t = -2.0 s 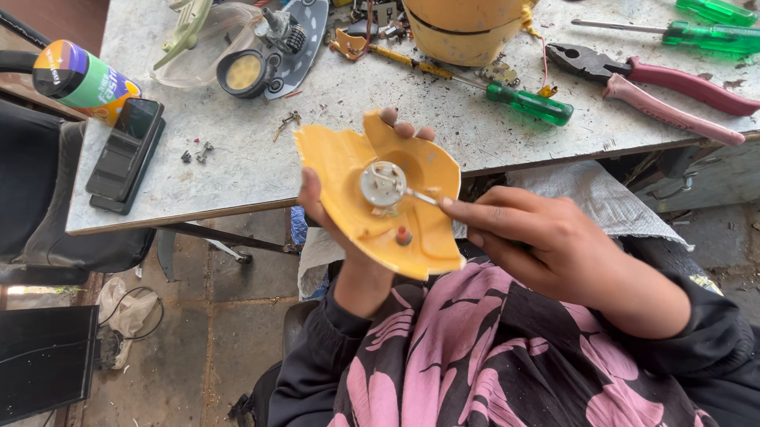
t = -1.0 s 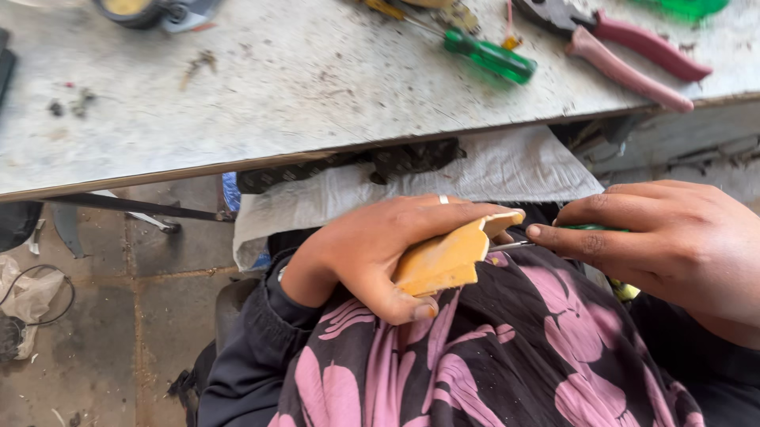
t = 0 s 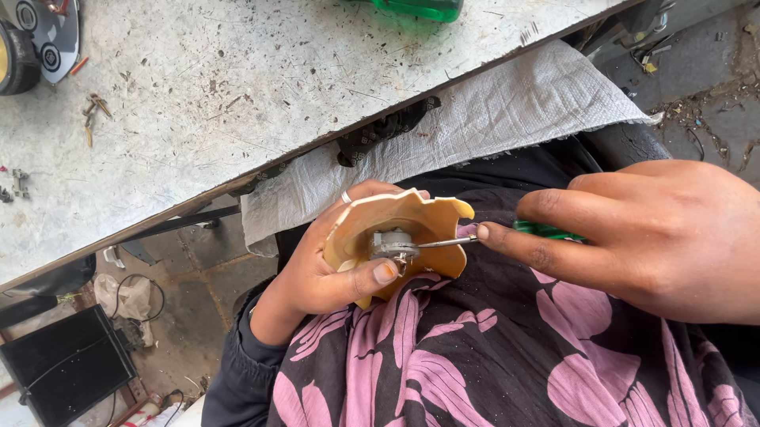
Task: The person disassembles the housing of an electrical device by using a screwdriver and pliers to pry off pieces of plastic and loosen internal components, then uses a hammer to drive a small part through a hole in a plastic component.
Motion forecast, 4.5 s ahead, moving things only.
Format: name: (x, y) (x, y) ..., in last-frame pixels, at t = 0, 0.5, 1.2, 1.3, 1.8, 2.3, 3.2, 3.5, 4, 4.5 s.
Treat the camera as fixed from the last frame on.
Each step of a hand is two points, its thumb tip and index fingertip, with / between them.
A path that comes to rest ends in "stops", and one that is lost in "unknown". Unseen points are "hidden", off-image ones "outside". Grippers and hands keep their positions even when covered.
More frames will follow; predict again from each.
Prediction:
broken yellow plastic housing piece with metal switch: (398, 243) (401, 250) (433, 249) (440, 251) (430, 268) (423, 260) (410, 258) (392, 275) (404, 267) (393, 289)
green-handled screwdriver with short yellow collar: (508, 231) (502, 229) (514, 241) (510, 245) (480, 255) (495, 233) (496, 268) (496, 285) (488, 265) (551, 292)
left hand: (390, 265)/(415, 202) (393, 259)/(420, 208) (431, 252)/(443, 208) (437, 254)/(451, 211) (434, 253)/(447, 236) (422, 242)/(436, 227) (391, 250)/(409, 225) (391, 292)/(402, 245) (387, 267)/(406, 239) (375, 289)/(402, 263)
right hand: (560, 274)/(481, 235) (562, 255)/(484, 232) (575, 276)/(492, 241) (580, 276)/(495, 247) (541, 260)/(500, 248) (515, 248)/(495, 238) (558, 318)/(502, 280) (558, 337)/(497, 300) (541, 292)/(502, 270) (570, 338)/(563, 293)

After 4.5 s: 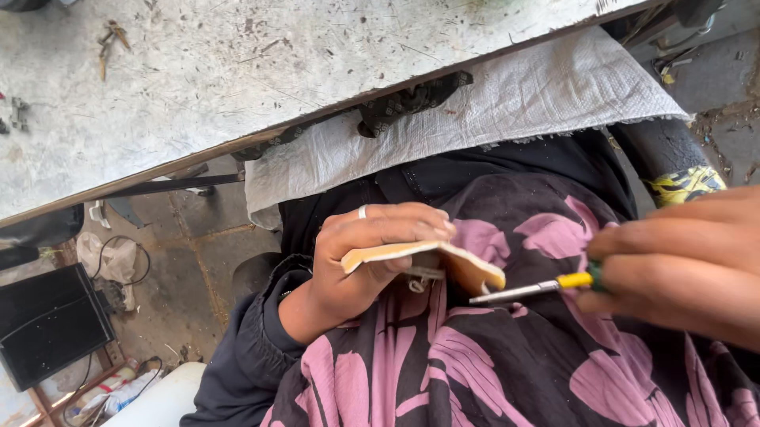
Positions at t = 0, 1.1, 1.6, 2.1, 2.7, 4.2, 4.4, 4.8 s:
broken yellow plastic housing piece with metal switch: (425, 261) (455, 251) (446, 235) (417, 210) (411, 216) (418, 224) (421, 226) (432, 217)
green-handled screwdriver with short yellow collar: (584, 279) (544, 254) (515, 224) (490, 203) (449, 176) (430, 186) (433, 193) (418, 205)
left hand: (409, 259)/(434, 236) (437, 255)/(459, 223) (430, 229)/(392, 156) (464, 226)/(466, 200) (442, 200)/(441, 180) (414, 216)/(416, 197) (415, 224)/(415, 200) (405, 224)/(400, 201)
right hand: (601, 326)/(597, 280) (611, 296)/(533, 255) (562, 257)/(529, 227) (505, 234)/(508, 195) (493, 256)/(481, 68) (676, 17)/outside outside (505, 190)/(487, 126)

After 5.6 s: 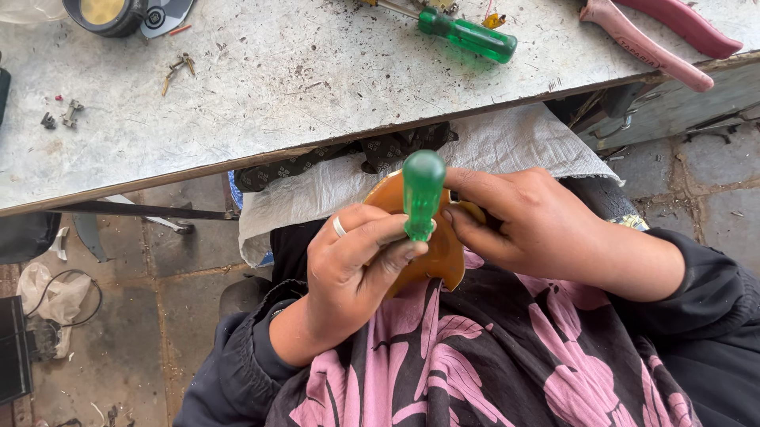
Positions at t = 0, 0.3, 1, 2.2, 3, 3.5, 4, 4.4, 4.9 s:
broken yellow plastic housing piece with metal switch: (425, 241) (425, 243) (426, 244) (425, 249) (406, 260) (369, 262) stops
green-handled screwdriver with short yellow collar: (419, 223) (427, 224) (427, 221) (431, 218) (432, 207) (409, 193) (402, 193) stops
pliers with pink and maroon handles: (635, 21) (635, 21) (635, 21) (635, 21) (635, 21) (629, 11) (632, 37) (546, 125) (676, 41)
left hand: (424, 247)/(418, 221) (426, 241)/(423, 216) (426, 240)/(422, 215) (428, 236)/(424, 211) (422, 231)/(423, 210) (400, 221)/(400, 202) (394, 221)/(393, 202) (387, 222)/(387, 203) (390, 222)/(394, 205)
right hand: (458, 221)/(431, 175) (454, 220)/(431, 174) (455, 218)/(431, 171) (450, 228)/(452, 213) (440, 230)/(414, 196) (603, 54)/(623, 4) (643, 88)/(650, 15) (571, 182)/(554, 120) (603, 123)/(609, 62)

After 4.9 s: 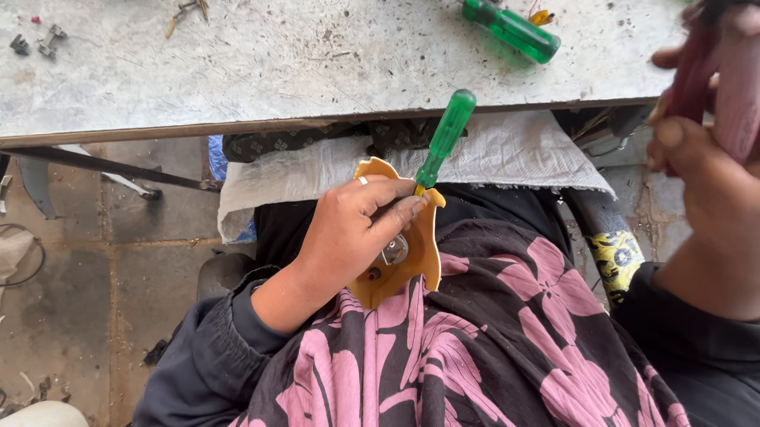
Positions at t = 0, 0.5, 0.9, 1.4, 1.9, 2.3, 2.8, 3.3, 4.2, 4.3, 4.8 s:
broken yellow plastic housing piece with metal switch: (395, 243) (395, 243) (395, 243) (395, 243) (395, 243) (370, 237) outside outside outside outside outside
green-handled screwdriver with short yellow collar: (426, 177) (433, 184) (435, 181) (426, 187) (422, 185) (388, 176) outside outside outside outside outside
pliers with pink and maroon handles: (718, 59) (596, 131) (546, 147) (608, 141) (695, 95) (695, 45) (667, 34) (698, 15) (647, 24) stops
left hand: (412, 206)/(415, 190) (419, 213)/(420, 194) (421, 211)/(425, 191) (417, 217)/(424, 197) (409, 212)/(410, 191) (388, 203)/(377, 160) outside outside outside outside outside
right hand: (638, 131)/(651, 71) (577, 175)/(584, 115) (580, 199)/(582, 137) (608, 204)/(611, 143) (625, 157)/(670, 84) (650, 90)/(712, 13) (645, 100)/(701, 8) (660, 99)/outside (337, 68)/outside (300, 51)/outside (316, 30)/outside

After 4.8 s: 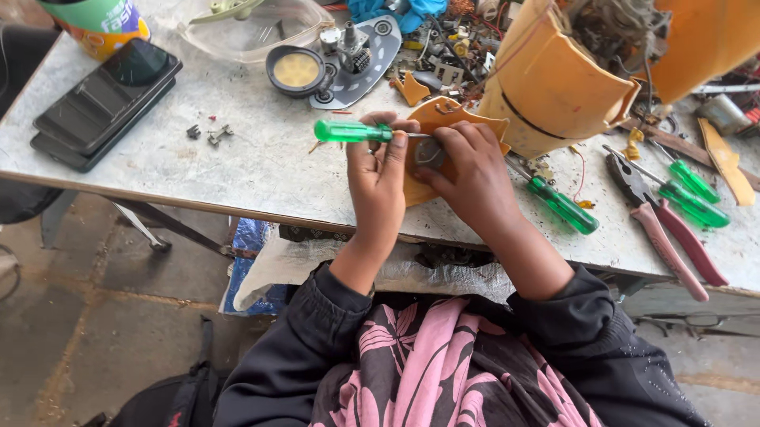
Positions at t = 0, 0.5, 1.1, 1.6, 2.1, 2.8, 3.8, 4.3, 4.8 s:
broken yellow plastic housing piece with metal switch: (437, 149) (461, 172) (462, 198) (473, 191) (473, 191) (470, 225) (466, 229) (472, 224) (485, 230)
green-handled screwdriver with short yellow collar: (378, 133) (431, 164) (440, 168) (510, 232) (559, 253) (525, 268) (540, 269) (531, 262) (529, 269)
left hand: (399, 134)/(394, 116) (451, 173)/(454, 164) (458, 184)/(454, 161) (493, 228)/(509, 205) (481, 147)/(446, 104) (463, 217)/(457, 184) (461, 196)/(453, 199) (462, 192)/(455, 199) (472, 205)/(464, 213)
right hand: (421, 174)/(438, 131) (438, 189)/(464, 157) (451, 217)/(483, 180) (591, 277)/(507, 208) (583, 292)/(558, 281) (547, 311)/(534, 264) (569, 320)/(541, 259) (564, 315)/(534, 258) (554, 314)/(522, 258)

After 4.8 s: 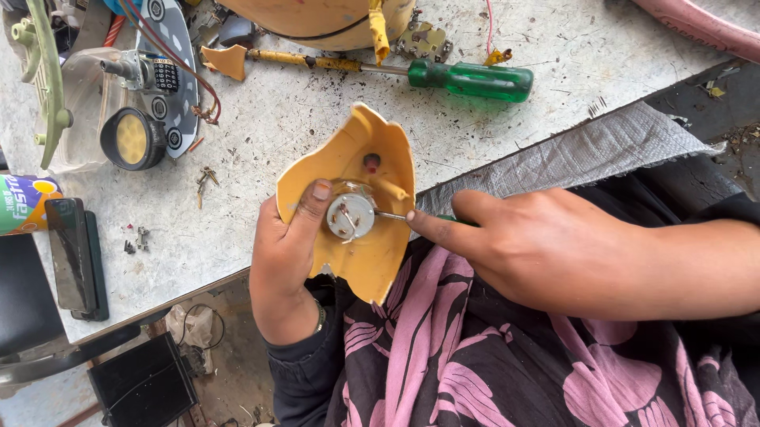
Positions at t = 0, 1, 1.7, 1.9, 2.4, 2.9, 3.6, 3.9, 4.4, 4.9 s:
broken yellow plastic housing piece with metal switch: (350, 205) (337, 200) (336, 196) (334, 196) (321, 180) (316, 179) (291, 176) (299, 159) (186, 212) (176, 199)
green-handled screwdriver with short yellow collar: (427, 218) (411, 210) (414, 219) (411, 219) (398, 204) (387, 184) (449, 149) (426, 88) (435, 68) (435, 68)
pliers with pink and maroon handles: (701, 21) (701, 21) (701, 21) (701, 21) (701, 21) (701, 21) (701, 21) (701, 21) outside outside
left hand: (319, 187)/(338, 180) (306, 178)/(323, 166) (299, 173)/(320, 160) (298, 170)/(320, 158) (280, 165)/(300, 145) (268, 166)/(289, 135) (336, 222)/(205, 132) (300, 208)/(262, 157) (176, 213)/(141, 197) (164, 199)/(96, 184)
right hand: (480, 259)/(414, 209) (477, 243)/(412, 204) (484, 255)/(414, 212) (475, 252)/(410, 210) (454, 235)/(401, 199) (434, 217)/(390, 183) (452, 185)/(405, 142) (441, 121)/(398, 96) (623, 46)/outside outside

